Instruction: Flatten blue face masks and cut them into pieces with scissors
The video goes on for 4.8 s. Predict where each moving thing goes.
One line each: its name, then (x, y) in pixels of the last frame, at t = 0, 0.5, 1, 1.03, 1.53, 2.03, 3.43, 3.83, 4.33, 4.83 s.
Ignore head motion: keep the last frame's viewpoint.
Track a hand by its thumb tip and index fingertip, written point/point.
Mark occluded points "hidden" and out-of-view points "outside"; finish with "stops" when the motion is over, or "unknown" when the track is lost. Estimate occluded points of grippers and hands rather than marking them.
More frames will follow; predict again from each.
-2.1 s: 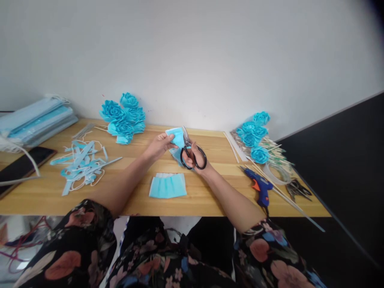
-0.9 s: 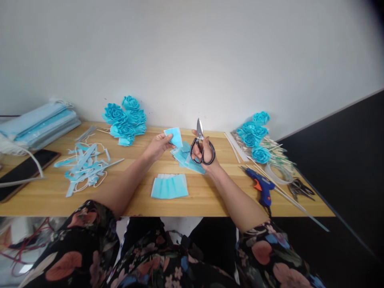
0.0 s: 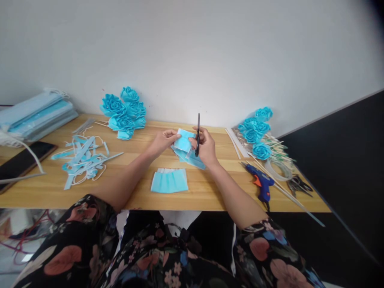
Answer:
black-handled scissors: (198, 136) (199, 136) (209, 131) (210, 131) (214, 131) (210, 133) (215, 144) stops
small blue mask piece: (185, 140) (186, 140) (178, 133) (177, 133) (181, 145) (180, 153) stops
small blue mask piece: (197, 161) (197, 161) (197, 161) (197, 161) (197, 161) (186, 147) (188, 148) (194, 136) (186, 139) (192, 140)
left hand: (183, 136)/(177, 139) (183, 136)/(178, 141) (176, 129)/(172, 133) (176, 129)/(172, 133) (187, 147)/(190, 142) (182, 149)/(180, 151) (171, 133)/(171, 139) (184, 137)/(187, 134) (184, 138)/(182, 124) (172, 136)/(173, 126)
right hand: (189, 137)/(193, 128) (190, 137)/(194, 129) (200, 130)/(205, 124) (202, 130)/(206, 124) (207, 129)/(212, 125) (203, 133)/(206, 125) (195, 146)/(196, 146) (200, 134)/(200, 131) (191, 138)/(193, 129) (196, 140)/(193, 134)

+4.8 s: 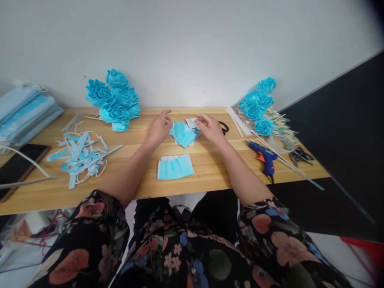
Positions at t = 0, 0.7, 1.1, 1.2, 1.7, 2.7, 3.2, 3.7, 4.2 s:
large pleated blue and white mask piece: (175, 167) (175, 167) (175, 167) (175, 167) (170, 170) (178, 110) (172, 114) (178, 118) (179, 118)
left hand: (170, 122)/(171, 111) (177, 128)/(182, 120) (178, 122)/(183, 118) (182, 123)/(187, 118) (182, 123)/(186, 123) (167, 104)/(172, 109) (169, 108)/(169, 112) (164, 106)/(160, 120) (161, 105)/(158, 118)
right hand: (197, 123)/(193, 117) (182, 144)/(193, 150) (179, 166)/(183, 166) (181, 160)/(182, 161) (175, 164)/(183, 164) (186, 84)/(189, 89) (189, 103)/(184, 114) (192, 101)/(198, 116) (194, 101)/(197, 114)

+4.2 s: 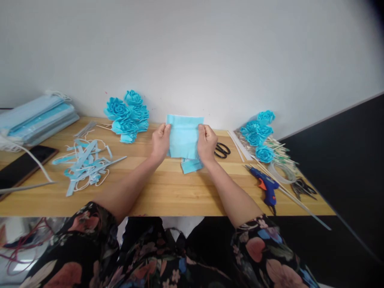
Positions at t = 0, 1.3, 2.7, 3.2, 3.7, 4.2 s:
left hand: (170, 124)/(165, 135) (167, 120)/(160, 133) (170, 123)/(164, 136) (176, 126)/(166, 138) (175, 126)/(169, 136) (176, 125)/(174, 134)

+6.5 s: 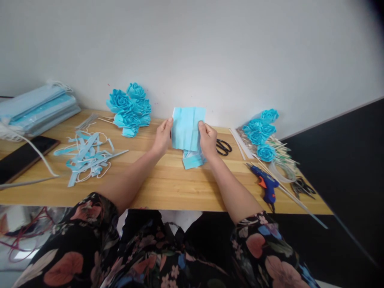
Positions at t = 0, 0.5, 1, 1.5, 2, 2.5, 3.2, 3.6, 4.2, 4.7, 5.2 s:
large pleated blue and white mask piece: (187, 129) (187, 128) (185, 133) (185, 128) (184, 128) (185, 134) (186, 139) (186, 140) (189, 127) (188, 125) (183, 125)
left hand: (172, 117)/(173, 127) (175, 120)/(172, 124) (172, 121)/(174, 116) (177, 119)/(175, 126) (175, 119)/(167, 128) (179, 122)/(175, 130) (176, 120)/(171, 130) (176, 118)/(172, 129) (177, 119)/(181, 126) (176, 121)/(167, 132) (171, 118)/(164, 131)
right hand: (201, 121)/(206, 135) (203, 120)/(208, 135) (198, 124)/(197, 118) (193, 125)/(193, 129) (197, 123)/(197, 129) (202, 120)/(204, 134) stops

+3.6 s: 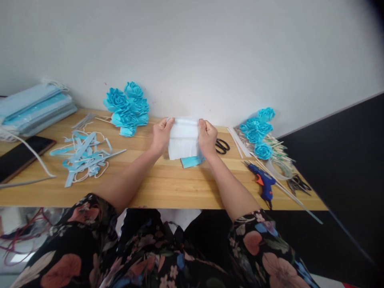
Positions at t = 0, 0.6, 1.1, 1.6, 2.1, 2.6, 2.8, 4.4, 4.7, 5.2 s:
large pleated blue and white mask piece: (184, 138) (187, 126) (186, 124) (181, 124) (184, 124) (185, 122) (185, 123) (183, 136) stops
left hand: (174, 117)/(170, 128) (175, 118)/(179, 125) (173, 120)/(165, 131) (169, 117)/(162, 130) (173, 121)/(167, 132) (171, 120)/(167, 130) (171, 121)/(167, 130) (170, 118)/(169, 130) (171, 119)/(167, 132) (171, 120)/(167, 132)

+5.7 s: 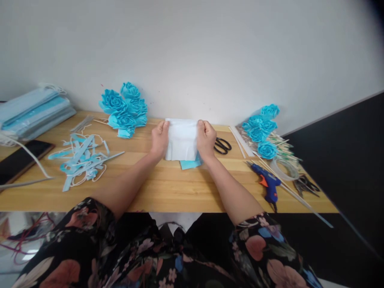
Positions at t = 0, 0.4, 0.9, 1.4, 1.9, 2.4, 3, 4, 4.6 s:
large pleated blue and white mask piece: (182, 139) (184, 145) (184, 145) (187, 140) (187, 138) (177, 137) (174, 141) (181, 136) (186, 132)
left hand: (169, 120)/(165, 132) (174, 119)/(176, 117) (180, 127)/(177, 130) (173, 122)/(171, 116) (180, 125)/(178, 128) (178, 121)/(175, 123) (182, 123)/(177, 128) (170, 116)/(166, 120) (175, 118)/(180, 123)
right hand: (201, 119)/(203, 133) (190, 123)/(195, 135) (193, 122)/(193, 131) (203, 117)/(204, 128) (205, 117)/(205, 129) (200, 119)/(197, 115) (186, 130)/(185, 133) (200, 119)/(199, 127) (206, 116)/(200, 123)

